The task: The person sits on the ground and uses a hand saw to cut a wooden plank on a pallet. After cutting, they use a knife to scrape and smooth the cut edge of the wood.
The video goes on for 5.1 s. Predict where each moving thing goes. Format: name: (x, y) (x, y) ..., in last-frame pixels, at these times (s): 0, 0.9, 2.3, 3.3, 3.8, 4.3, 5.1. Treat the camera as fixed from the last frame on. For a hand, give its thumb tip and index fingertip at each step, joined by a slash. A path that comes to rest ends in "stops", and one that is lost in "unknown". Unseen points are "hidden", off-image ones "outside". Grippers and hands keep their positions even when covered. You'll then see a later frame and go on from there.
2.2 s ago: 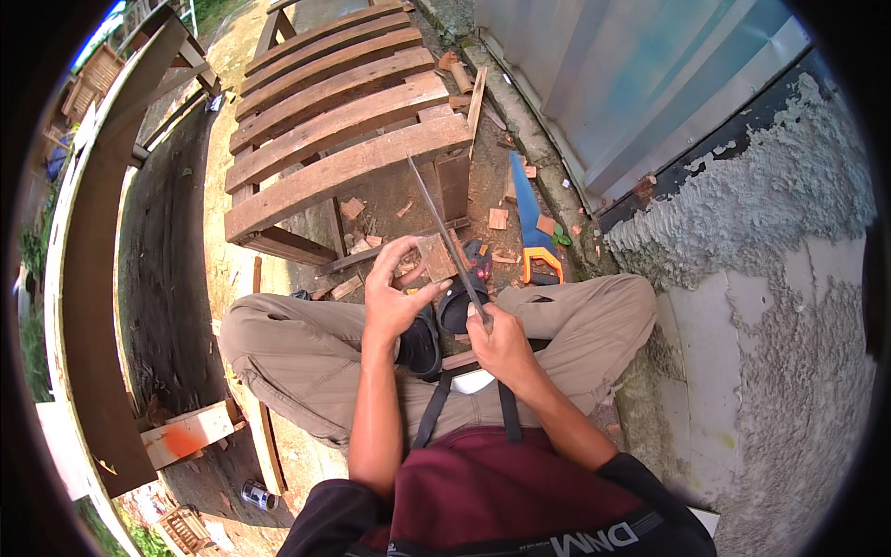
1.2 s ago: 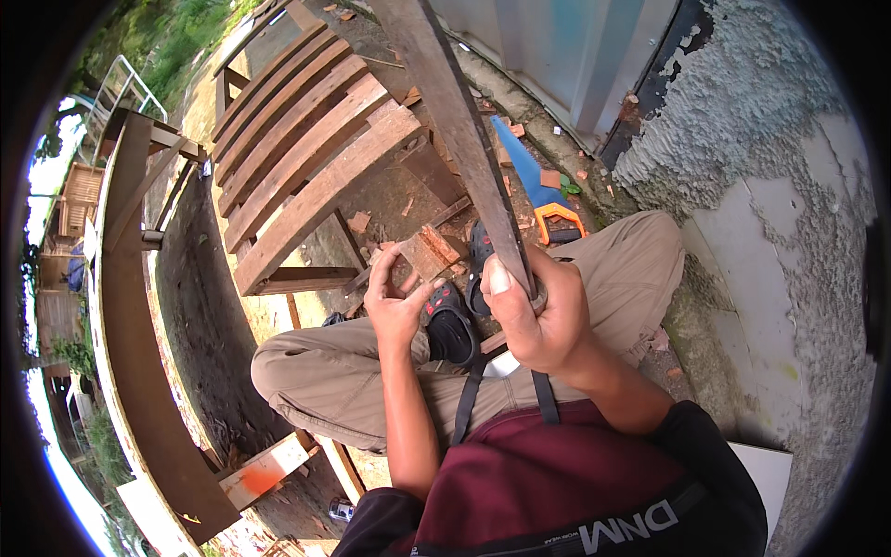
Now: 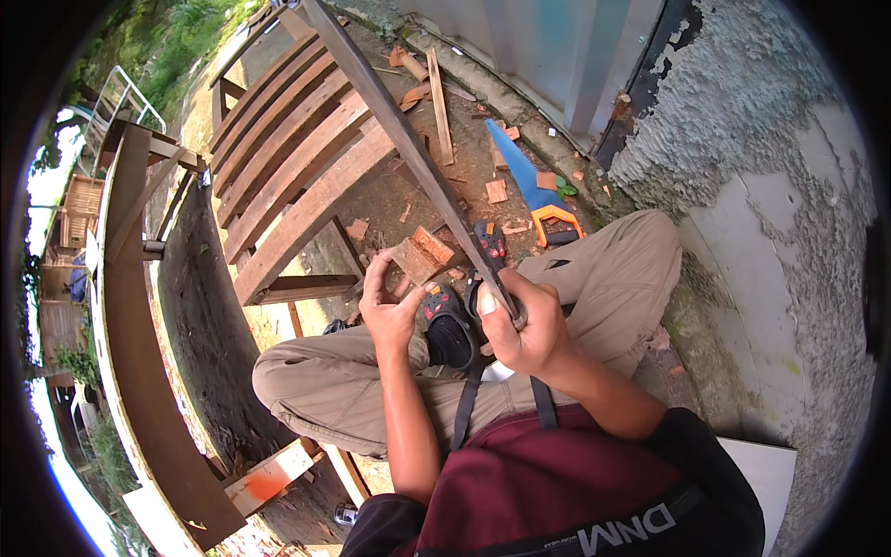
long steel machete: (425, 174) (420, 243) (476, 191) (510, 142) (466, 158) (424, 209) (411, 225)
right hand: (478, 308)/(484, 298) (473, 313)/(485, 321) (482, 303)/(486, 304) (487, 290)/(494, 306) (474, 298)/(491, 309) (464, 311)/(481, 317) (457, 298)/(469, 301)

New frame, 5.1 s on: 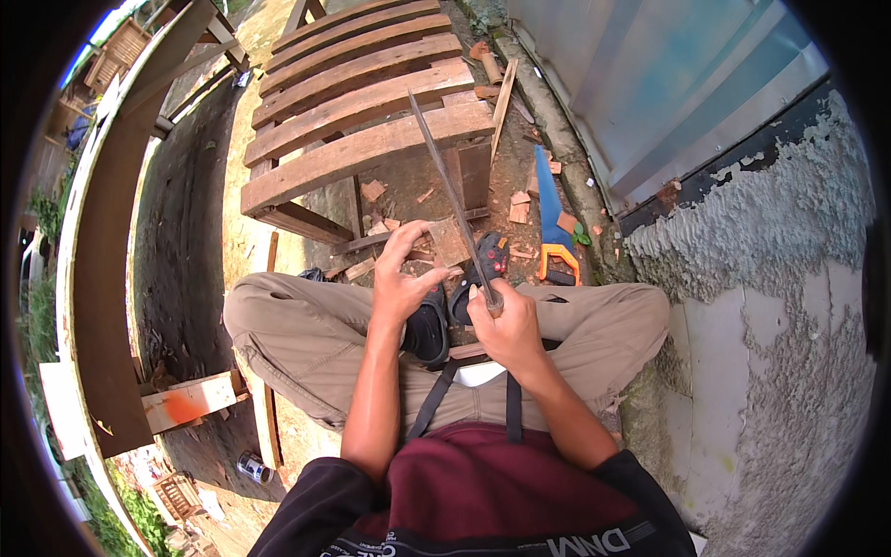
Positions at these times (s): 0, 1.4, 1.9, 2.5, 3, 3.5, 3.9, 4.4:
long steel machete: (457, 209) (446, 186) (399, 237) (392, 222) (399, 207) (410, 202) (428, 196) (426, 192)
notched wooden beam: (447, 242) (428, 232) (411, 271) (411, 260) (417, 253) (422, 253) (428, 257) (433, 258)
left hand: (452, 271)/(429, 224) (441, 262)/(409, 213) (419, 293)/(399, 260) (430, 286)/(404, 256) (440, 285)/(410, 251) (441, 289)/(395, 248) (436, 286)/(396, 241) (432, 281)/(403, 240)
right hand: (473, 294)/(479, 301) (457, 296)/(459, 292) (431, 317)/(439, 320) (426, 296)/(436, 301) (426, 284)/(434, 291) (431, 281)/(438, 288) (441, 303)/(448, 307) (445, 310)/(454, 315)

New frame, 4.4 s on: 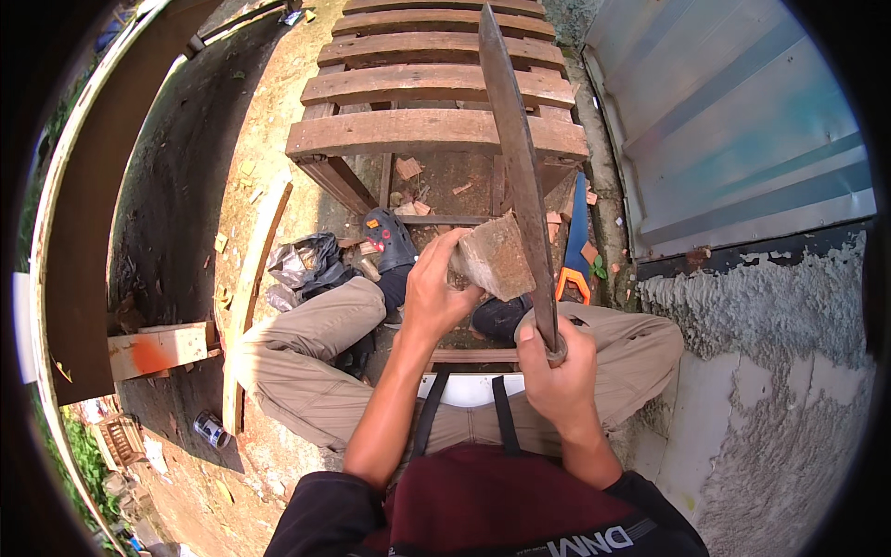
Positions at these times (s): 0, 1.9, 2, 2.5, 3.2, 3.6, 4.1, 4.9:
long steel machete: (525, 195) (514, 190) (541, 171) (529, 181) (572, 171) (459, 185) (514, 203) (476, 219)
notched wooden beam: (491, 259) (481, 242) (490, 243) (493, 227) (509, 205) (449, 216) (479, 242) (462, 235)
left hand: (482, 282)/(465, 232) (482, 280)/(467, 236) (487, 277)/(467, 225) (491, 270)/(474, 227) (500, 253)/(479, 201) (472, 259)/(450, 210) (466, 280)/(425, 221) (476, 281)/(448, 227)
right hand: (517, 320)/(518, 326) (504, 316)/(507, 322) (513, 307)/(513, 317) (521, 286)/(518, 291) (540, 291)/(535, 302) (475, 270)/(480, 278) (504, 270)/(504, 281) (484, 296)/(483, 298)

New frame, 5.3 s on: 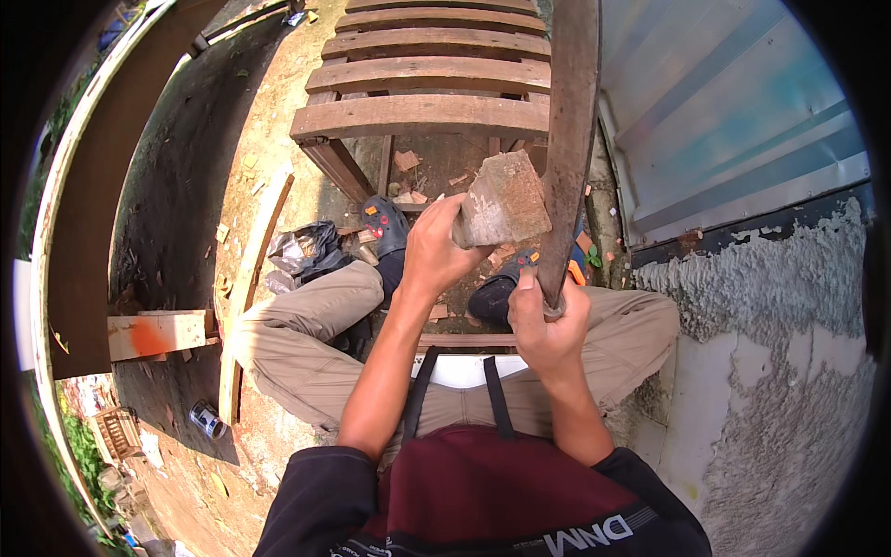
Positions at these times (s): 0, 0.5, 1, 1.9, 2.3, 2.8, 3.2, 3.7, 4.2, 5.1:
long steel machete: (569, 146) (503, 150) (482, 160) (587, 159) (482, 170) (492, 178) (508, 148) (490, 172) (493, 184) (540, 162)
notched wooden beam: (500, 203) (478, 192) (464, 192) (515, 150) (458, 196) (470, 220) (481, 190) (470, 199) (467, 214) (448, 197)
left hand: (492, 253)/(465, 200) (487, 238)/(469, 195) (479, 238)/(458, 193) (502, 200)/(481, 146) (471, 242)/(441, 186) (466, 275)/(439, 229) (493, 241)/(473, 206) (483, 242)/(464, 199) (474, 265)/(436, 205) (455, 233)/(445, 209)
right hand: (516, 282)/(513, 287) (504, 260)/(506, 269) (485, 237)/(487, 243) (550, 255)/(544, 271) (482, 245)/(485, 258) (491, 256)/(489, 262) (507, 254)/(505, 257) (489, 250)/(491, 262) (488, 266)/(487, 272) (505, 248)/(503, 264)

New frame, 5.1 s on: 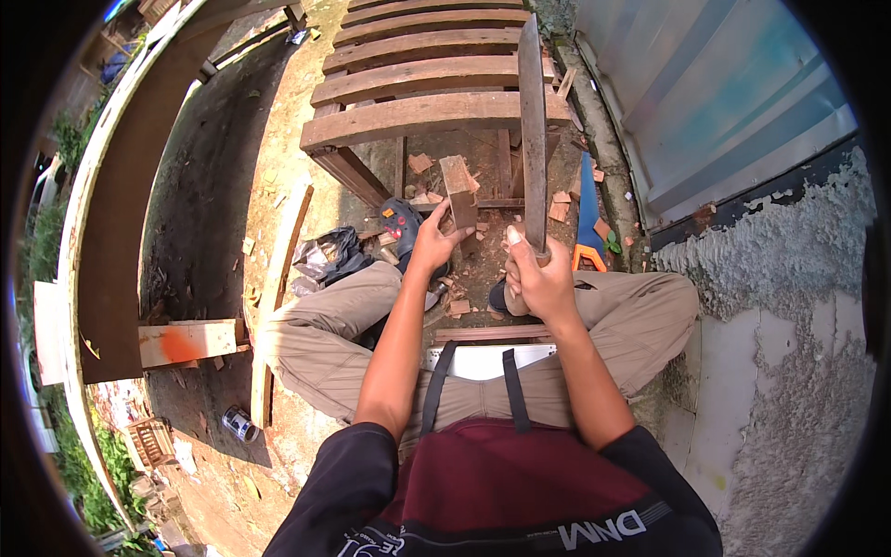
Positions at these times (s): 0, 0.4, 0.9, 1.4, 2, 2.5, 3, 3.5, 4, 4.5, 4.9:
long steel machete: (535, 150) (499, 196) (483, 206) (488, 191) (455, 151) (462, 158) (496, 164) (499, 178) (497, 188) (486, 161) (477, 184)
notched wooden beam: (459, 195) (430, 197) (411, 206) (426, 193) (452, 196) (459, 194) (479, 214) (481, 221) (475, 207) (474, 206) (470, 214)
left hand: (469, 230)/(458, 207) (447, 219)/(440, 204) (422, 201)/(408, 196) (452, 190)/(424, 179) (483, 217)/(442, 197) (478, 224)/(454, 185) (485, 256)/(450, 208) (488, 260)/(452, 205) (483, 238)/(467, 201) (483, 236)/(464, 203) (482, 243)/(464, 209)
right hand: (509, 236)/(509, 253) (492, 268)/(495, 279) (488, 272)/(496, 280) (484, 268)/(493, 270) (463, 233)/(471, 233) (469, 235)/(475, 235) (494, 244)/(496, 245) (495, 255)/(498, 256) (487, 263)/(489, 271) (486, 248)/(490, 245) (486, 262)/(493, 265)

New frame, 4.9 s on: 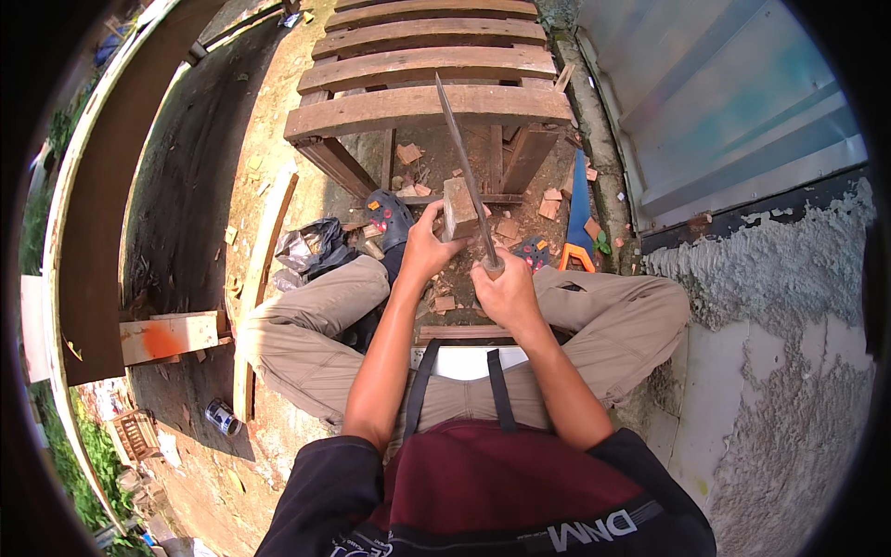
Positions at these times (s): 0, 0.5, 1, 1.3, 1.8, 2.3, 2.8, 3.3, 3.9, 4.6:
long steel machete: (469, 181) (514, 139) (477, 198) (489, 167) (467, 215) (407, 251) (351, 271) (370, 276) (335, 300) (325, 301)
notched wooden beam: (459, 210) (458, 209) (458, 217) (462, 205) (451, 218) (420, 252) (415, 258) (414, 259) (403, 257) (404, 259)
left hand: (471, 241)/(453, 205) (468, 242)/(449, 206) (447, 228)/(435, 191) (456, 201)/(447, 188) (446, 211)/(437, 196) (382, 259)/(376, 244) (372, 281)/(362, 266) (370, 288)/(356, 274) (358, 280)/(345, 268) (359, 288)/(351, 276)
right hand: (475, 262)/(482, 266) (482, 262)/(489, 268) (467, 279)/(468, 284) (480, 270)/(489, 274) (472, 287)/(478, 292) (441, 328)/(450, 327) (434, 345)/(445, 332) (436, 345)/(443, 334) (427, 357)/(437, 342) (426, 345)/(433, 333)

